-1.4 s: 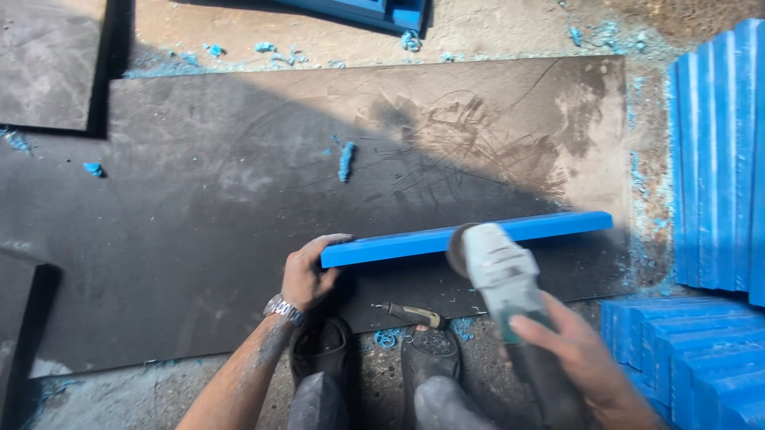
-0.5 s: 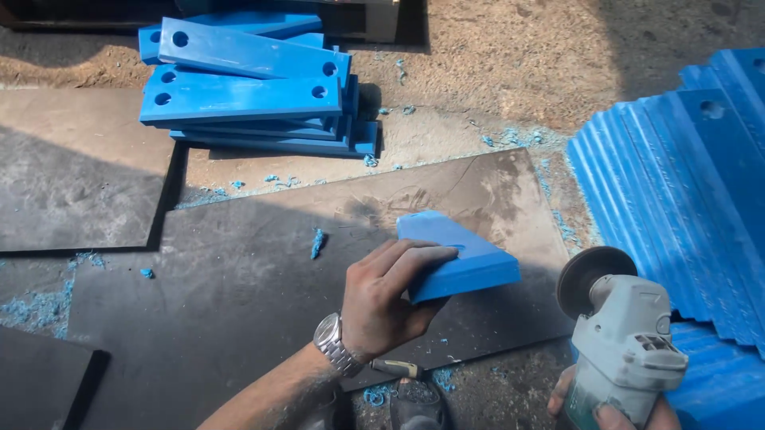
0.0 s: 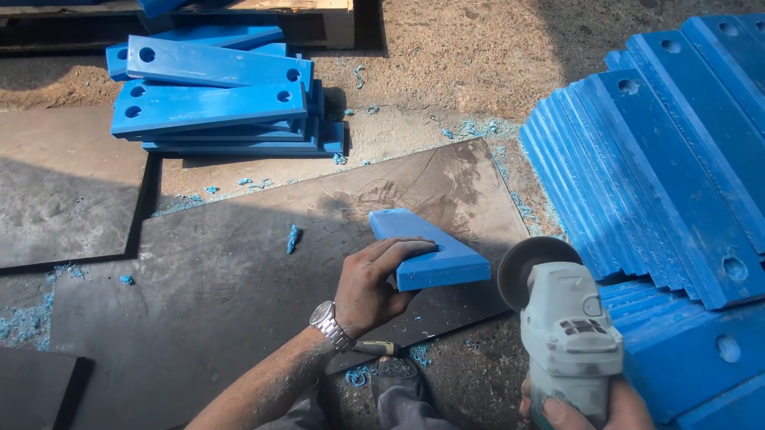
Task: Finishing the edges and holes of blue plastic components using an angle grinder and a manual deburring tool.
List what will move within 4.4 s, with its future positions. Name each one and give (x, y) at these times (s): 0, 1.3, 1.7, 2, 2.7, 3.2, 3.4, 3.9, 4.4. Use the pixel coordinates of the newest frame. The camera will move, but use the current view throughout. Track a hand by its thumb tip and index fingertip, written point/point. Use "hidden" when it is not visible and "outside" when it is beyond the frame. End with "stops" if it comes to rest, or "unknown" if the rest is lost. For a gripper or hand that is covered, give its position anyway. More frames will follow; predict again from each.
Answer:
blue plastic bar with two holes: (424, 242) (413, 243) (409, 245) (421, 250) (431, 254) (431, 239) (409, 227) (398, 240) (374, 253)
grey and green angle grinder: (570, 358) (492, 362) (526, 365) (564, 370) (545, 389) (622, 377) (587, 376) (566, 344) (560, 348)
left hand: (421, 283)/(428, 244) (424, 290)/(434, 254) (426, 290)/(437, 254) (426, 292)/(437, 254) (445, 305)/(456, 264) (417, 268)/(425, 230) (398, 239)/(401, 206) (441, 239)/(445, 223) (424, 252)/(428, 239)
right hand: (550, 399)/(565, 338) (487, 413)/(504, 325) (515, 412)/(524, 340) (556, 414)/(554, 349) outside/(551, 376) (620, 398)/(616, 363) (576, 391)/(583, 351) (557, 352)/(549, 347) (548, 359)/(550, 340)

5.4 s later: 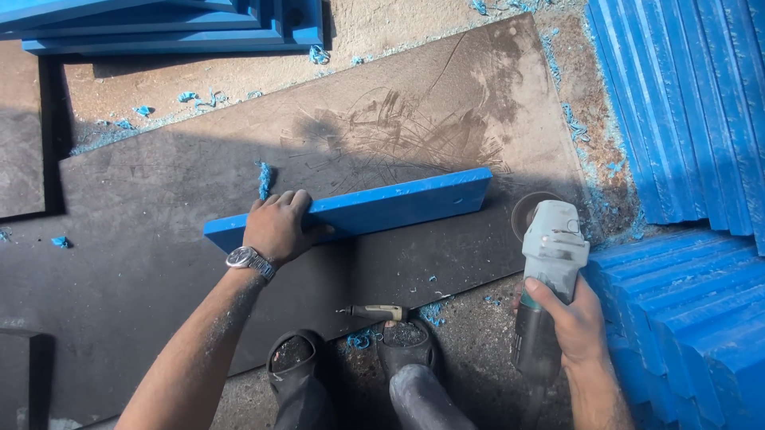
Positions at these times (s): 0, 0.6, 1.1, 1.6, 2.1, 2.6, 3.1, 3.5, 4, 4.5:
blue plastic bar with two holes: (353, 211) (343, 195) (343, 213) (352, 237) (352, 237) (350, 240) (352, 242) (348, 246) (367, 242) (366, 234)
grey and green angle grinder: (546, 284) (531, 295) (532, 291) (532, 256) (523, 249) (453, 264) (451, 266) (544, 262) (485, 277) (365, 299)
left hand: (326, 231)/(304, 207) (315, 212)/(303, 174) (314, 241)/(303, 209) (314, 253)/(322, 228) (316, 259)/(323, 229) (317, 260)/(322, 231) (316, 261)/(323, 232) (315, 266)/(321, 236) (260, 282)/(261, 266) (259, 274)/(253, 268)
right hand: (530, 285)/(534, 268) (517, 290)/(518, 279) (513, 295)/(519, 276) (511, 262)/(521, 242) (497, 255)/(514, 233) (434, 279)/(452, 252) (432, 283)/(449, 254) (525, 254)/(530, 244) (465, 279)/(474, 262) (343, 316)/(368, 286)

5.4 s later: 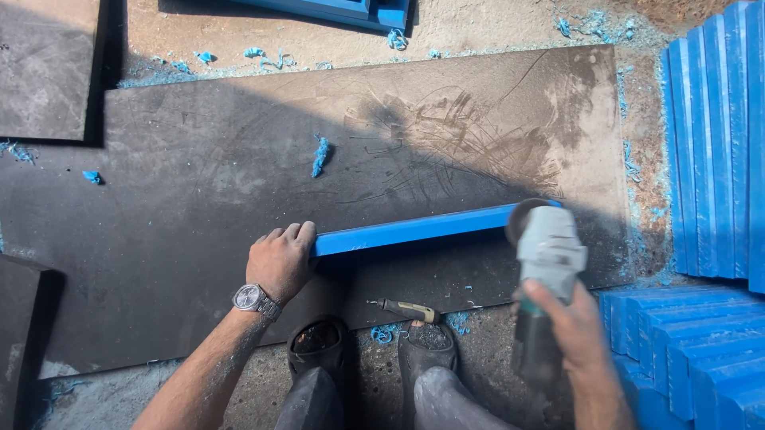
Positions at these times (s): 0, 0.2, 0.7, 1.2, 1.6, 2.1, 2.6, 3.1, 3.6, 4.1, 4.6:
blue plastic bar with two holes: (424, 227) (430, 231) (488, 222) (486, 218) (476, 218) (480, 218) (487, 214) (483, 219) (482, 223) (510, 220) (516, 223)
grey and green angle grinder: (545, 290) (590, 292) (544, 295) (437, 302) (507, 290) (436, 304) (408, 300) (417, 308) (527, 297) (493, 306) (656, 264)
left hand: (307, 248)/(307, 235) (309, 249)/(309, 236) (363, 263)/(374, 232) (359, 256)/(366, 228) (356, 252)/(365, 225) (357, 254)/(363, 226) (361, 253)/(364, 227) (358, 254)/(365, 227) (359, 256)/(368, 226) (391, 254)/(395, 234) (389, 255)/(394, 237)
right hand: (525, 290)/(527, 277) (576, 284)/(571, 273) (530, 296)/(530, 280) (423, 315)/(440, 282) (483, 297)/(489, 281) (412, 324)/(424, 287) (390, 323)/(403, 288) (407, 329)/(413, 294) (511, 297)/(507, 284) (486, 317)/(483, 291) (658, 251)/(636, 250)

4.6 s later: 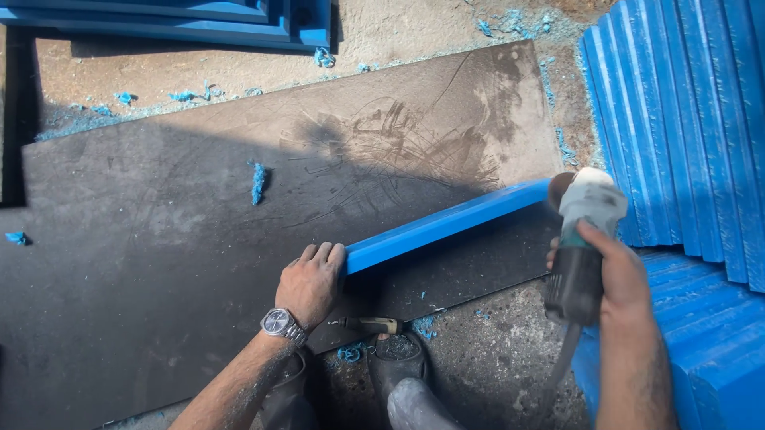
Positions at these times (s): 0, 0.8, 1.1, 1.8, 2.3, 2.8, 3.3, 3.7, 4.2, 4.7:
blue plastic bar with two holes: (452, 223) (346, 226) (503, 283) (595, 331) (573, 319) (574, 303) (574, 299) (577, 301) (571, 302) (574, 320)
grey and green angle grinder: (581, 241) (578, 343) (675, 409) outside outside outside outside outside outside outside
left hand: (335, 276)/(338, 257) (294, 278)/(258, 233) (491, 307)/(539, 252) (571, 392)/(648, 369) (549, 372)/(622, 349) (572, 357)/(637, 330) (576, 353)/(635, 326) (584, 368)/(643, 341) (579, 374)/(636, 341) (559, 363)/(640, 345)
right hand: (578, 229)/(564, 230) (551, 345)/(555, 299) (610, 409)/(602, 320) outside/(685, 396) outside/(650, 406) outside/(626, 407) outside/(610, 404) outside/(612, 403) outside/(591, 404) outside/(668, 405)

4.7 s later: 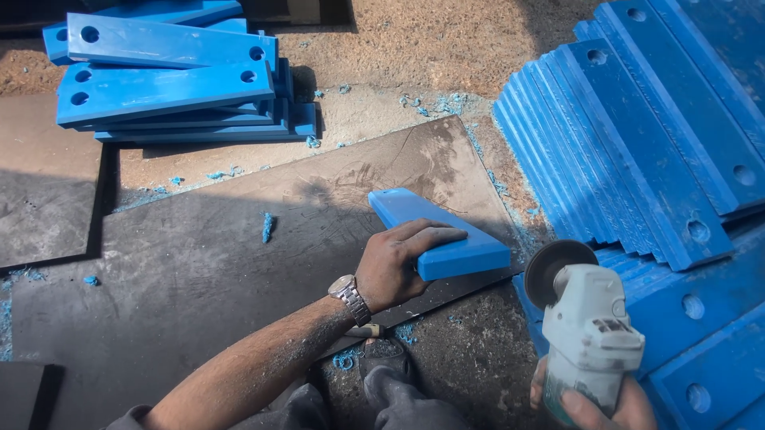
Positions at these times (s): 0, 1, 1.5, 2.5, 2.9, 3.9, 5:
blue plastic bar with two holes: (433, 227) (431, 230) (296, 257) (305, 282) (305, 269) (277, 265) (279, 268)
grey and green angle grinder: (588, 352) (607, 340) (468, 302) (451, 252) (420, 239) stops
small hand deburring tool: (362, 331) (362, 331) (362, 331) (362, 331) (362, 331) (361, 215) (373, 208)
left hand: (439, 264)/(461, 228) (432, 278)/(449, 237) (154, 313)/(200, 289) (223, 342)/(201, 335) (216, 336)/(199, 323) (296, 287)/(276, 239) (300, 289)/(279, 243)
right hand: (568, 390)/(564, 332) (602, 366)/(587, 332) (469, 336)/(484, 289) (452, 289)/(466, 252) (370, 312)/(373, 285) (356, 216)/(362, 212) (366, 210)/(378, 207)

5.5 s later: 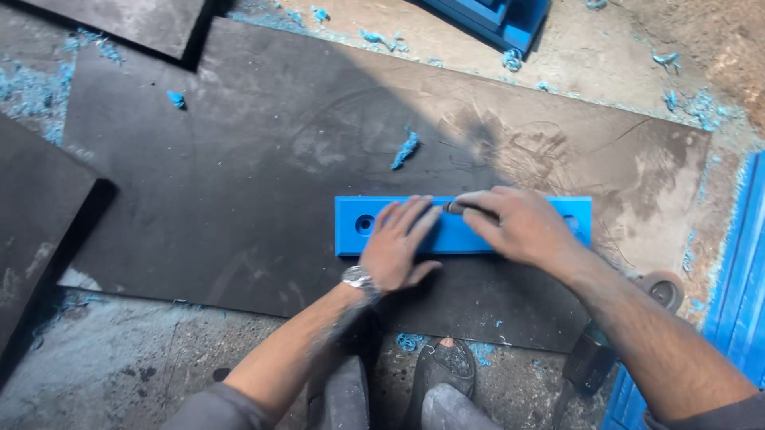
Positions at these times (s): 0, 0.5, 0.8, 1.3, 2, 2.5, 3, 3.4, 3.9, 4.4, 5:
blue plastic bar with two holes: (463, 225) (465, 222) (460, 224) (461, 219) (460, 221) (464, 218) (450, 235) (399, 157) outside stops
small hand deburring tool: (469, 210) (380, 213) (395, 228) (406, 237) (420, 250) (455, 281) (488, 292) (518, 216) (507, 250) (688, 313) outside
left hand: (433, 267)/(436, 206) (363, 265)/(342, 195) (362, 264)/(341, 196) (359, 260)/(340, 196) (360, 253)/(344, 202) (323, 174)/(326, 183) (387, 278)/(407, 206) (316, 206)/(358, 118) (439, 198)/(438, 170) (511, 299)/(508, 269) (605, 300)/(606, 261)
right hand: (468, 218)/(460, 197) (375, 224)/(376, 210) (387, 235)/(398, 228) (353, 237)/(356, 226) (420, 252)/(424, 254) (462, 278)/(452, 279) (493, 265)/(483, 268) (537, 178)/(536, 175) (519, 226)/(490, 231) unknown

